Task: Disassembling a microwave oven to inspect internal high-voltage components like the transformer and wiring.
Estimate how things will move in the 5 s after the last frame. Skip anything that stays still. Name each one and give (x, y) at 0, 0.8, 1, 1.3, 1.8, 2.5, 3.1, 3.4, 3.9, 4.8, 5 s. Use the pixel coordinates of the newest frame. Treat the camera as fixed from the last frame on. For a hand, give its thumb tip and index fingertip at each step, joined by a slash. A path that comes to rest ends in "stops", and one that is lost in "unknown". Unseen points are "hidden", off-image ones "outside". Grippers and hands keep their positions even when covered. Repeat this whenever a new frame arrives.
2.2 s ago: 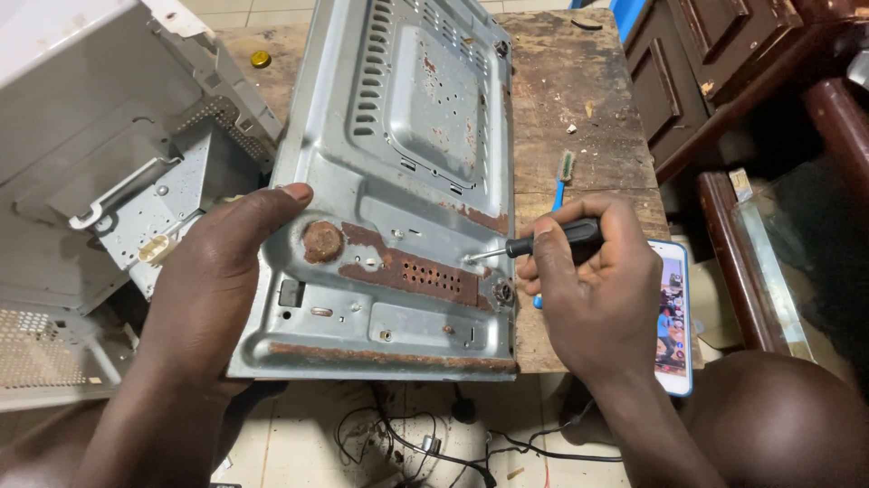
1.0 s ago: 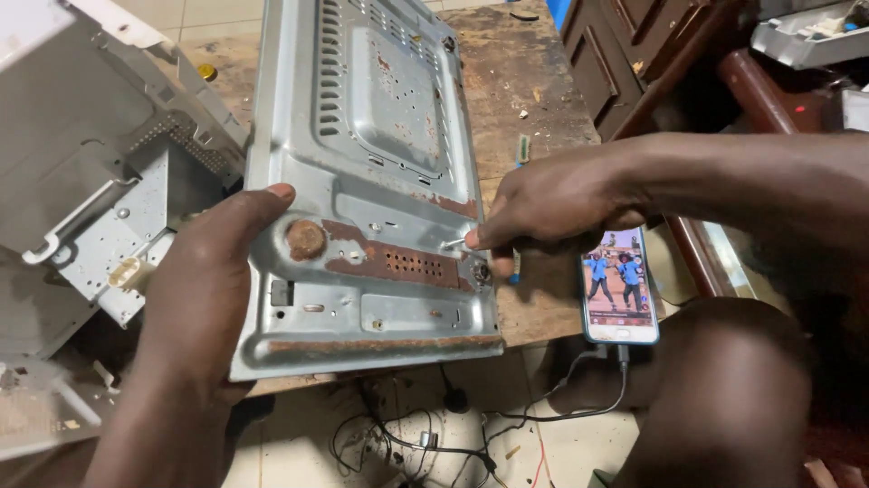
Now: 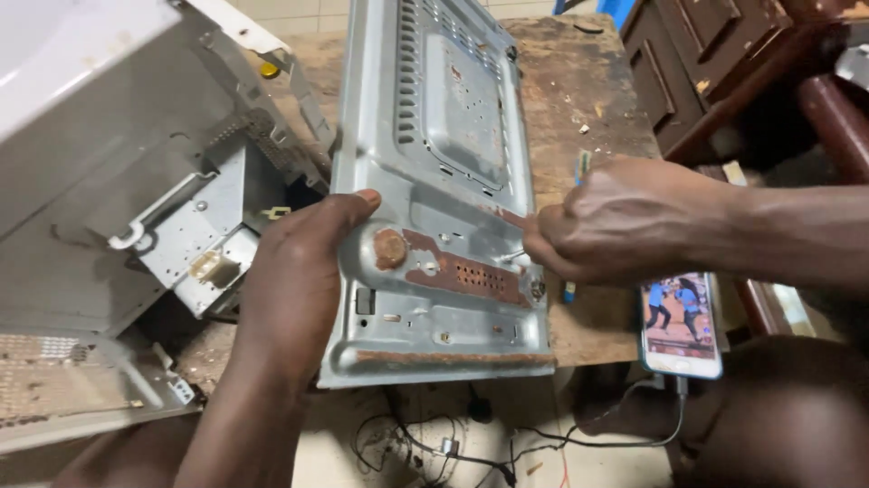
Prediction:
black-handled screwdriver: (546, 248) (560, 249) (566, 247) (542, 243) (565, 243) (545, 240) (543, 245) (544, 240) (542, 245) (554, 239) (546, 248)
left hand: (349, 202)/(391, 224) (348, 197)/(392, 227) (339, 195)/(385, 224) (343, 195)/(388, 215) (342, 196)/(388, 231) (345, 192)/(387, 235) (341, 192)/(390, 227) (349, 196)/(399, 231) (343, 191)/(395, 223) (344, 194)/(397, 231) (353, 198)/(402, 244)
right hand: (575, 224)/(581, 229) (556, 255)/(561, 268) (546, 236)/(542, 278) (577, 245)/(573, 247) (549, 226)/(547, 265) (578, 228)/(575, 231) (529, 256)/(568, 284) (554, 240)/(567, 249) (540, 254)/(571, 269) (535, 245)/(571, 270) (577, 236)/(561, 235)

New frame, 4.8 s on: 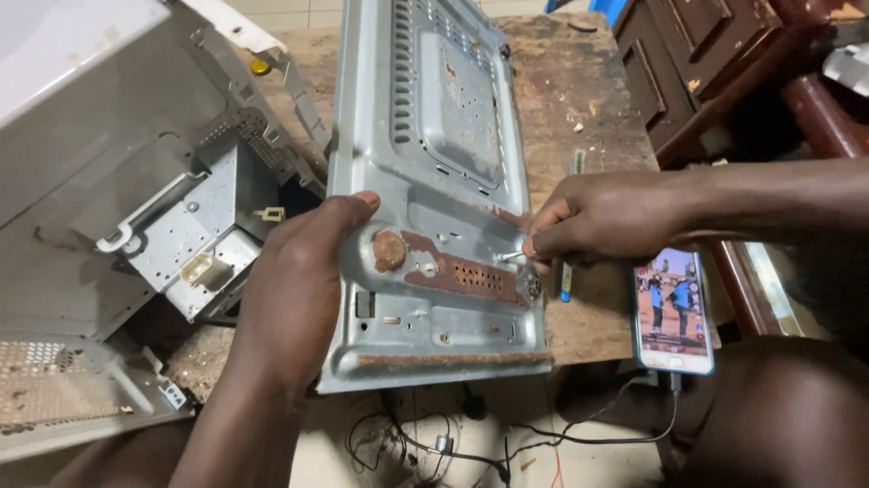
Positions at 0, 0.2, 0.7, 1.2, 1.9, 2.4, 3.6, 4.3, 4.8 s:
black-handled screwdriver: (557, 251) (549, 259) (564, 249) (569, 243) (569, 242) (557, 248) (723, 189) (602, 240) (584, 243)
left hand: (349, 208)/(401, 243) (358, 212)/(406, 257) (356, 203)/(405, 252) (356, 208)/(404, 255) (354, 207)/(403, 257) (356, 212)/(402, 254) (349, 213)/(380, 236) (352, 208)/(395, 241) (354, 208)/(393, 251)
right hand: (537, 256)/(574, 282) (580, 248)/(564, 246) (543, 255)/(571, 291) (549, 230)/(545, 262) (556, 234)/(550, 259) (554, 254)/(569, 251) (720, 184)/(752, 160) (599, 242)/(613, 221) (581, 246)/(593, 223)

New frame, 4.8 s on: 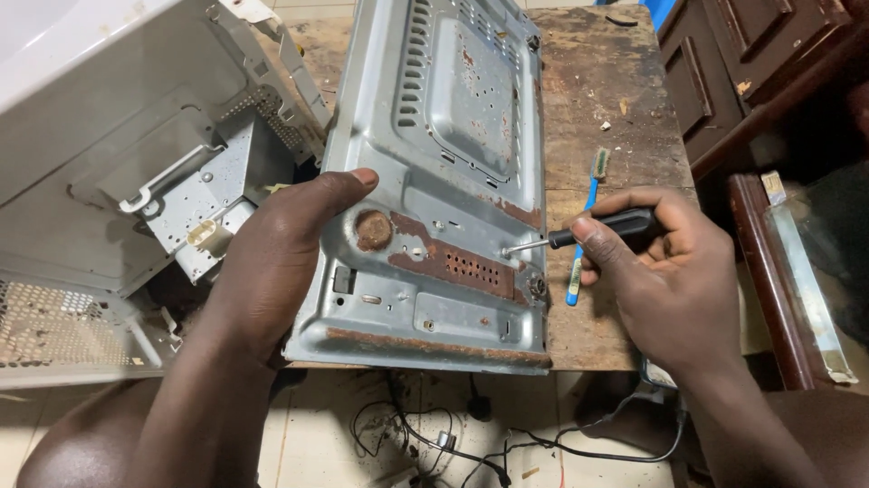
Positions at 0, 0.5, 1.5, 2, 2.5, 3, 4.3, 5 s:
black-handled screwdriver: (587, 233) (578, 236) (580, 226) (579, 225) (579, 222) (570, 209) (542, 233) (545, 228)
left hand: (348, 181)/(389, 227) (337, 181)/(379, 216) (341, 182)/(382, 218) (343, 178)/(386, 217) (343, 182)/(385, 218) (343, 178)/(387, 215) (347, 185)/(371, 208) (339, 185)/(373, 207)
right hand: (582, 236)/(598, 213) (571, 228)/(582, 232) (565, 235)/(584, 206) (569, 225)/(577, 223) (567, 243)/(586, 210) (549, 224)/(545, 228) (503, 253)/(520, 272) (506, 252)/(514, 264)

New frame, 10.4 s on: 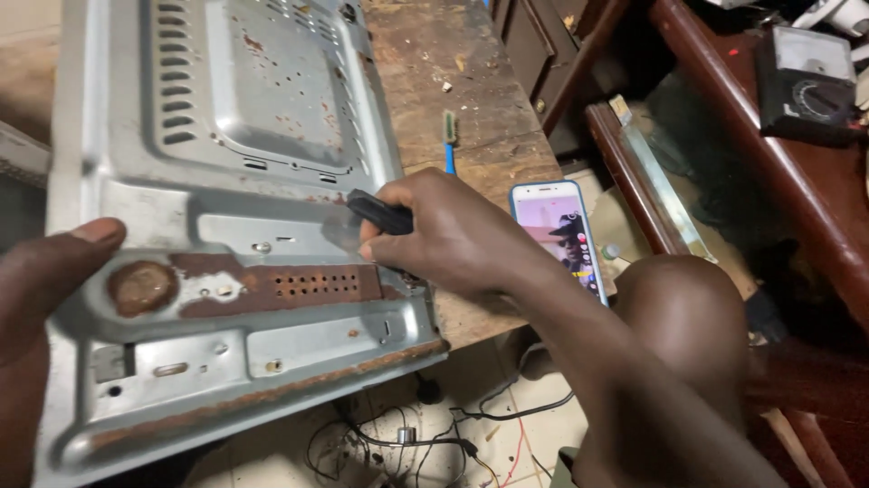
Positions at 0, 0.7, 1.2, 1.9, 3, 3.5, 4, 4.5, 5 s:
black-handled screwdriver: (384, 214) (380, 215) (392, 213) (400, 214) hidden (486, 45) (485, 68) (488, 100) (492, 157)
rusty metal microwave base panel: (244, 206) (244, 210) (236, 214) (239, 209) (268, 212) (242, 207) (237, 208) (222, 207) (245, 210)
left hand: (95, 240)/(110, 240) (71, 230)/(87, 221) (62, 219)/(84, 200) (64, 232)/(89, 204) (101, 239)/(164, 231) (142, 231)/(221, 271) (148, 227)/(210, 281) (130, 224)/(233, 256) (103, 230)/(199, 243)
right hand: (373, 257)/(375, 256) (368, 241)/(369, 234) (395, 220)/(395, 210) (420, 208)/(422, 193) (774, 306)/(773, 293) (496, 70)/(503, 62) (497, 90)/(519, 85) unknown

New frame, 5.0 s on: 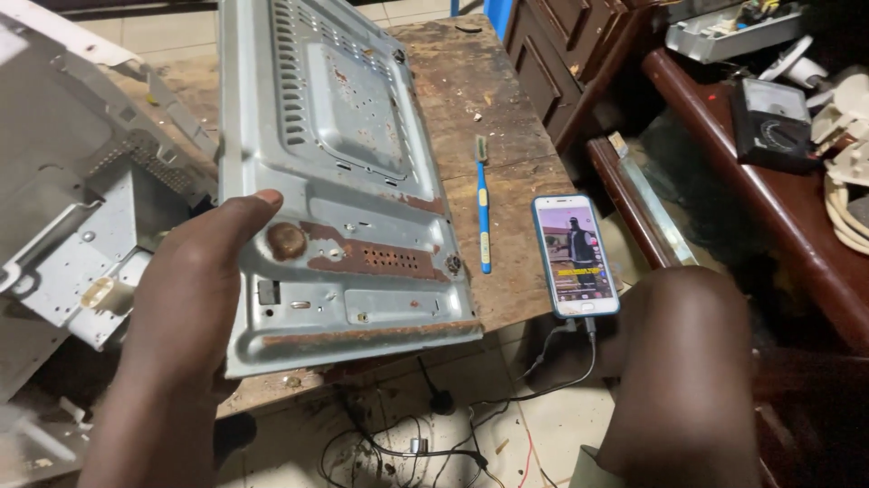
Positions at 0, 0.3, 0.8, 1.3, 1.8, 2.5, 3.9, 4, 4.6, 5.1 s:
black-handled screwdriver: (523, 165) (538, 206) (428, 187) (416, 187) (408, 191) (411, 196) (373, 225) (377, 215) (392, 209) (366, 216)
rusty metal microwave base panel: (342, 195) (325, 194) (327, 192) (330, 192) (334, 194) (332, 190) (322, 196) (323, 192) (328, 195) (315, 188)
left hand: (256, 200)/(298, 222) (239, 200)/(291, 238) (231, 210)/(290, 224) (228, 202)/(282, 203) (240, 203)/(293, 204) (241, 199)/(301, 209) (249, 205)/(317, 231) (247, 205)/(308, 227) (252, 201)/(313, 237) (256, 199)/(316, 235)
right hand: (811, 319)/(787, 287) (534, 240)/(531, 189) (417, 189)/(436, 158) (391, 190)/(412, 182) (390, 190)/(423, 229) (392, 217)/(424, 242) (399, 216)/(422, 217) (381, 210)/(407, 238) (395, 215)/(415, 233) (375, 220)/(418, 226)

